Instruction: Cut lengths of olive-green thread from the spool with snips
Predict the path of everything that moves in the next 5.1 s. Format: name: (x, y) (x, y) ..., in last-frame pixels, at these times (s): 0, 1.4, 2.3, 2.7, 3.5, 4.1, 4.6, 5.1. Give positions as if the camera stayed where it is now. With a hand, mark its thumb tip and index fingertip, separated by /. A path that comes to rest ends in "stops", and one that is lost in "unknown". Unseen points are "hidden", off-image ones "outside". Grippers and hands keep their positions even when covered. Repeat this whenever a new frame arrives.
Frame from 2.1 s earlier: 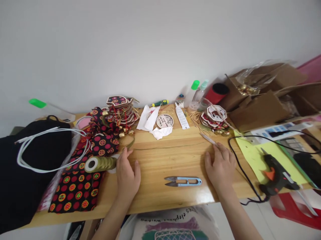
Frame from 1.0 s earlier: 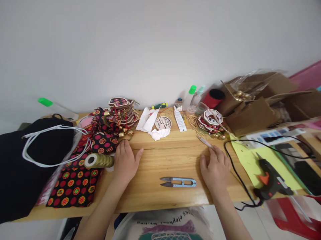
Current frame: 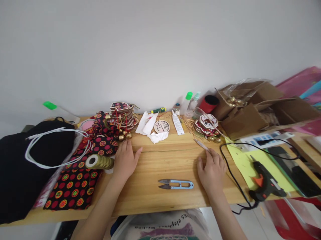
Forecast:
length of olive-green thread: (163, 151) (163, 151) (163, 151) (163, 151) (163, 151) (163, 151) (138, 154) (144, 154)
left hand: (140, 148)/(130, 140) (137, 160)/(123, 145) (138, 160)/(125, 146) (137, 160)/(126, 146) (138, 160)/(137, 152) stops
right hand: (201, 158)/(205, 149) (200, 157)/(204, 149) (194, 156)/(201, 148) (193, 157)/(198, 148) unknown

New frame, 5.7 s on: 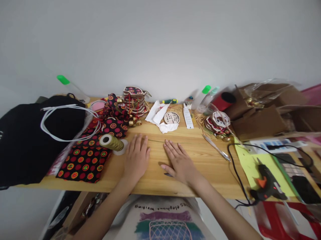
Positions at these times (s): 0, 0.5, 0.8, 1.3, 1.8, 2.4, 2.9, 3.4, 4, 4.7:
left hand: (149, 149)/(148, 138) (159, 151)/(154, 138) (160, 153)/(156, 139) (153, 152)/(146, 139) (155, 154)/(154, 141) (153, 153)/(148, 140) (151, 153)/(144, 140) (149, 152)/(140, 139) (155, 162)/(152, 143) (146, 149)/(140, 134)

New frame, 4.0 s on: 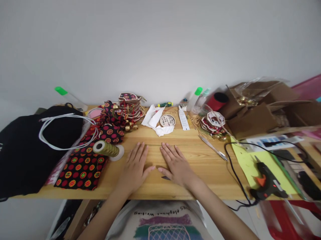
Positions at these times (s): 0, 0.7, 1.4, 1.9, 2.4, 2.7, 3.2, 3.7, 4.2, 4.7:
left hand: (152, 165)/(148, 147) (142, 153)/(136, 139) (118, 169)/(120, 168) (143, 167)/(138, 154) (146, 156)/(141, 143) (135, 146)/(132, 138) (138, 149)/(136, 141) (135, 148)/(137, 140) (130, 148)/(133, 141) (132, 152)/(132, 141)

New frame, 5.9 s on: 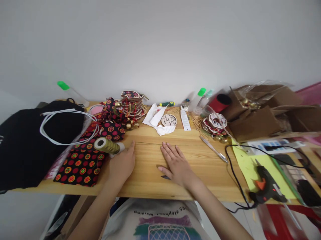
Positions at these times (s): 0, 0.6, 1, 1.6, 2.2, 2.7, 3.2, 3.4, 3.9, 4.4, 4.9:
left hand: (131, 152)/(132, 142) (131, 153)/(138, 150) (133, 153)/(131, 145) (133, 152)/(132, 145) (129, 156)/(130, 151) (149, 120)/(152, 122) (156, 110)/(157, 106) (155, 109)/(155, 106) (155, 160)/(156, 146) (156, 162)/(149, 144) (155, 158)/(148, 142)

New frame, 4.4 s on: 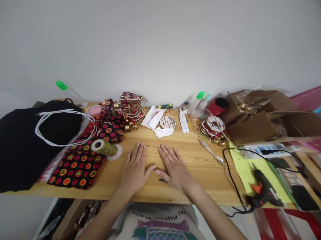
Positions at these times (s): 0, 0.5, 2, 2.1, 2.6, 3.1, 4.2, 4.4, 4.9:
light blue thread snips: (164, 181) (164, 181) (164, 181) (164, 181) (164, 181) (182, 179) stops
length of olive-green thread: (154, 146) (154, 146) (153, 144) (153, 144) (153, 143) (162, 144) (163, 143) stops
left hand: (154, 165)/(147, 147) (153, 160)/(146, 145) (154, 157)/(142, 142) (152, 156)/(141, 142) (151, 156)/(138, 141) stops

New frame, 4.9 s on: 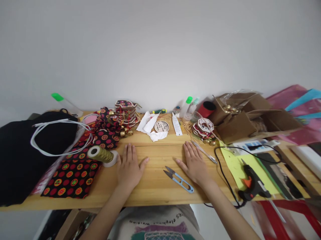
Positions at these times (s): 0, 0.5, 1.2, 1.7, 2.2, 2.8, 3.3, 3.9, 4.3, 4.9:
left hand: (146, 158)/(133, 146) (146, 158)/(133, 146) (144, 157)/(133, 146) (143, 156)/(133, 146) (140, 157)/(130, 147) stops
right hand: (176, 160)/(183, 145) (190, 146)/(189, 144) (189, 144)/(188, 145) (192, 153)/(193, 155) (195, 164)/(198, 171) (186, 151)/(184, 144) (184, 144)/(185, 146) (185, 144)/(186, 146) (186, 144)/(187, 146) (190, 143)/(190, 143)

